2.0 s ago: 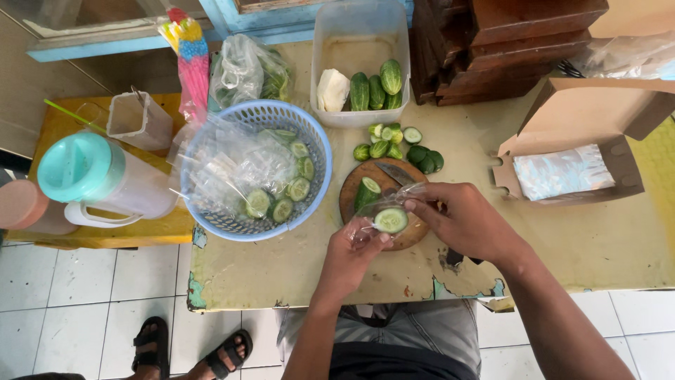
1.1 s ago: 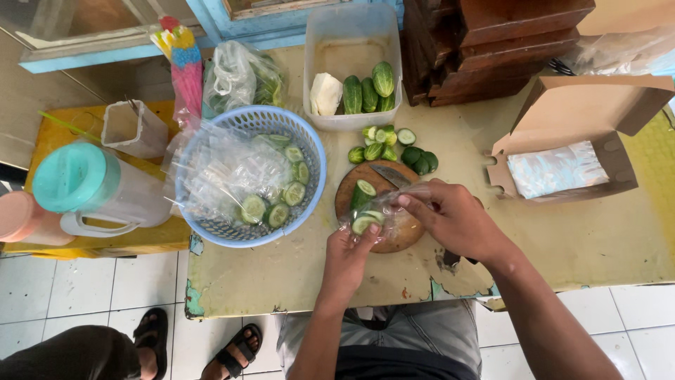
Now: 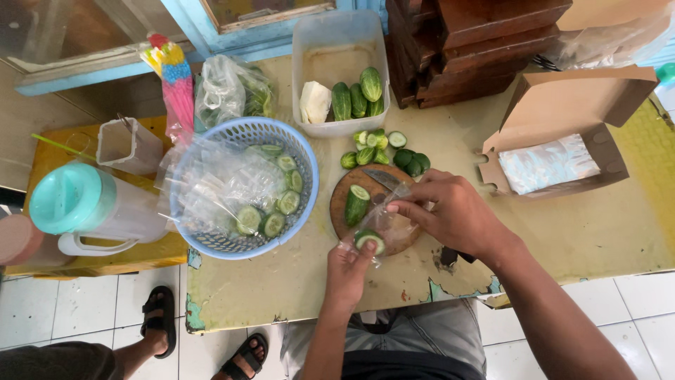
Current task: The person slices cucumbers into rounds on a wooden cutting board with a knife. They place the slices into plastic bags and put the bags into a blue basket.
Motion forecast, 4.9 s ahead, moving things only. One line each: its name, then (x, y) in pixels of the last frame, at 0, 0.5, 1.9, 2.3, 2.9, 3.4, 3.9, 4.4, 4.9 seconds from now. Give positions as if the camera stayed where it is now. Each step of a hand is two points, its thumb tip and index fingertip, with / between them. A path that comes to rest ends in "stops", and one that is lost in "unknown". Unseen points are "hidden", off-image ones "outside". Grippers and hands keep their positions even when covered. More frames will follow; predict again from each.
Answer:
clear plastic bag with cucumber slices: (378, 229) (377, 222) (405, 230) (340, 192) (255, 116) (255, 145) stops
dark-handled kitchen knife: (404, 193) (404, 193) (404, 193) (404, 193) (404, 193) (419, 208) (421, 206) (426, 219) (415, 233)
left hand: (372, 241)/(377, 229) (356, 237)/(370, 234) (398, 215)/(396, 209) (327, 169)/(321, 164) (248, 101)/(246, 91) (232, 147)/(238, 139) (373, 219)/(358, 204) (368, 220)/(358, 202) (376, 223)/(367, 198)
right hand: (395, 211)/(397, 201) (395, 244)/(400, 219) (412, 257)/(409, 246) (392, 242)/(389, 228) (403, 241)/(409, 234) (425, 233)/(431, 220) (433, 232)/(434, 208) (435, 246)/(435, 219) (419, 260)/(426, 222)

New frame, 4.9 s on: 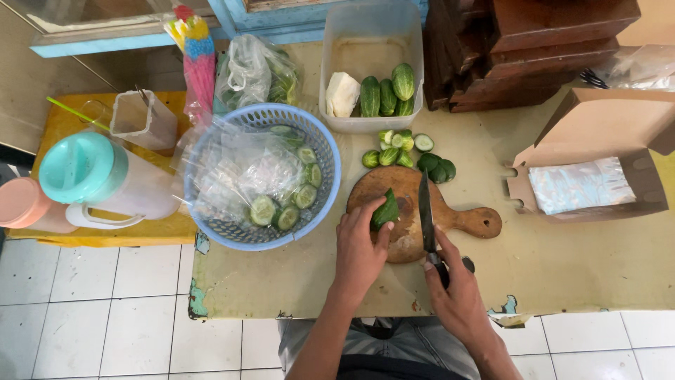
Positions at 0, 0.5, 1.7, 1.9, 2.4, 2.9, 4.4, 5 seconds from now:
dark-handled kitchen knife: (429, 241) (417, 254) (408, 247) (408, 247) (408, 246) (406, 245) (404, 241) (403, 238)
left hand: (390, 226)/(383, 199) (392, 222)/(383, 194) (387, 216)/(378, 192) stops
right hand: (429, 267)/(439, 230) (419, 277)/(423, 240) (411, 280)/(412, 237) (411, 280)/(412, 240) (410, 280)/(410, 237) (408, 279)/(408, 236) (406, 279)/(406, 232) (405, 277)/(406, 231)

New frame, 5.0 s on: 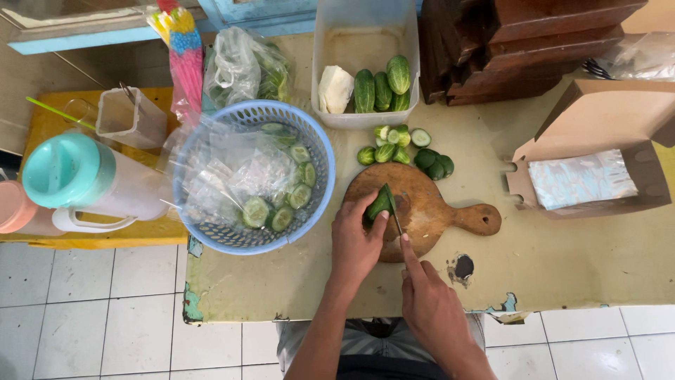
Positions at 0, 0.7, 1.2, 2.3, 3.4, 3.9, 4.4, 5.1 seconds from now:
dark-handled kitchen knife: (404, 241) (401, 229) (401, 228) (396, 211) (414, 244) (410, 248) (408, 245) (404, 241)
right hand: (406, 280)/(406, 232) (403, 263)/(406, 219) (404, 268)/(403, 220) (400, 246)/(399, 205) (414, 266)/(417, 225) (412, 273)/(413, 229) (411, 274)/(410, 230) (409, 278)/(408, 232)

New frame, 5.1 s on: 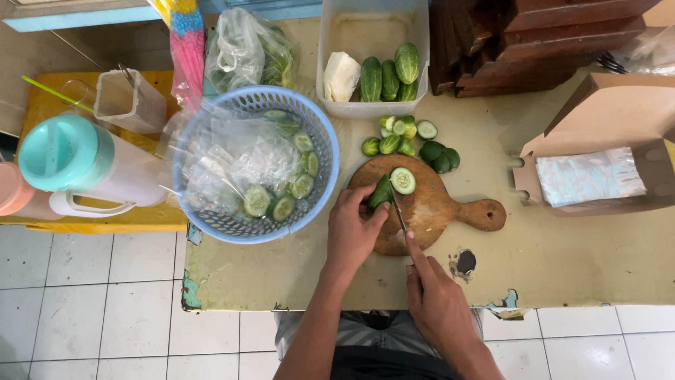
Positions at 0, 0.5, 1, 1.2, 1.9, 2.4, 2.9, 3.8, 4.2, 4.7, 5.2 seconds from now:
dark-handled kitchen knife: (407, 239) (406, 239) (406, 238) (406, 238) (404, 234) (404, 233) (403, 232) (402, 231) (399, 223) (398, 222) (395, 208)
right hand: (411, 275)/(411, 230) (408, 279)/(410, 231) (407, 278)/(409, 230) (407, 277)/(409, 229) (407, 276)/(407, 226) (405, 271)/(407, 224) (405, 273)/(406, 223) (405, 269)/(405, 223) (399, 258)/(404, 215) (401, 262)/(402, 216) (400, 247)/(400, 205)

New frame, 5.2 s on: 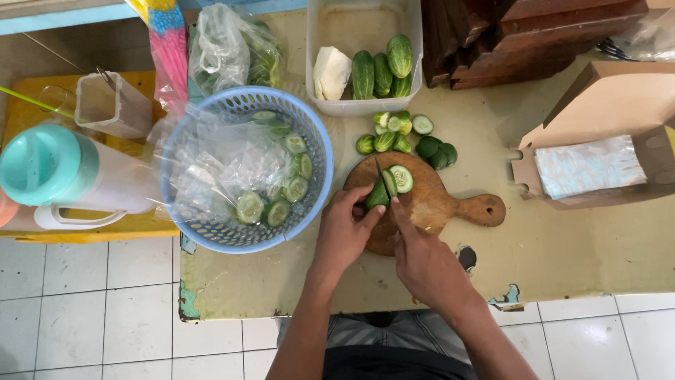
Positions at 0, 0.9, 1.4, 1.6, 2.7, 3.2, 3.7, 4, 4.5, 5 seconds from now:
dark-handled kitchen knife: (393, 205) (438, 208) (431, 210) (431, 214) (438, 192) (462, 195) stops
round cucumber slice: (389, 183) (406, 179) stops
small empty clear plastic bag: hidden hidden hidden hidden hidden hidden hidden hidden (577, 171) (581, 137)
left hand: (382, 210)/(372, 185) (386, 206)/(361, 182) (396, 193)/(379, 171) (395, 194)/(379, 172) (404, 200)/(383, 168) (464, 206)/(445, 206) (521, 178)/(524, 183) (519, 175)/(516, 182) (545, 187)/(533, 169) (587, 135)/(564, 129)
right hand: (400, 243)/(398, 200) (435, 221)/(435, 179) (428, 220)/(424, 181) (426, 226)/(421, 184) (432, 210)/(429, 183) (502, 231)/(510, 234) (508, 241)/(511, 235) (507, 244)/(511, 237) (511, 243)/(515, 235) (514, 238)/(517, 233)

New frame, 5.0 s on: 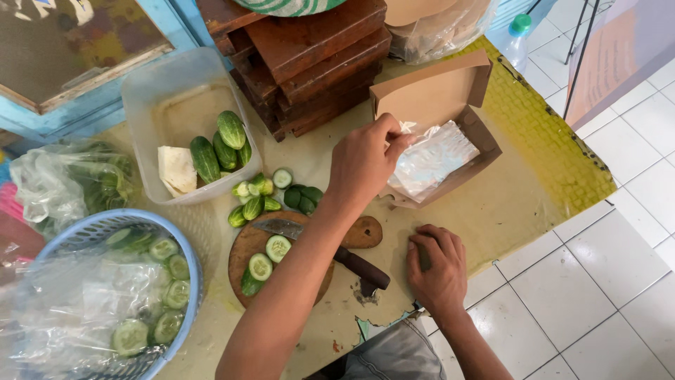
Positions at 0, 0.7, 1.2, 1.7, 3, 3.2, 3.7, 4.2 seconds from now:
small empty clear plastic bag: (412, 141) (321, 245) (285, 281) (284, 268) (286, 262) (290, 266) stops
left hand: (414, 139)/(398, 139) (313, 251)/(298, 264) (284, 292)/(268, 316) (293, 288)/(288, 286) (290, 289)/(283, 288) (287, 292)/(280, 293) (283, 295)/(276, 289) (288, 297)/(278, 291)
right hand: (413, 244)/(413, 238) (416, 234)/(417, 227) (350, 283)/(349, 273) (306, 300)/(302, 274) (310, 275)/(313, 266) (313, 269)/(319, 256) stops

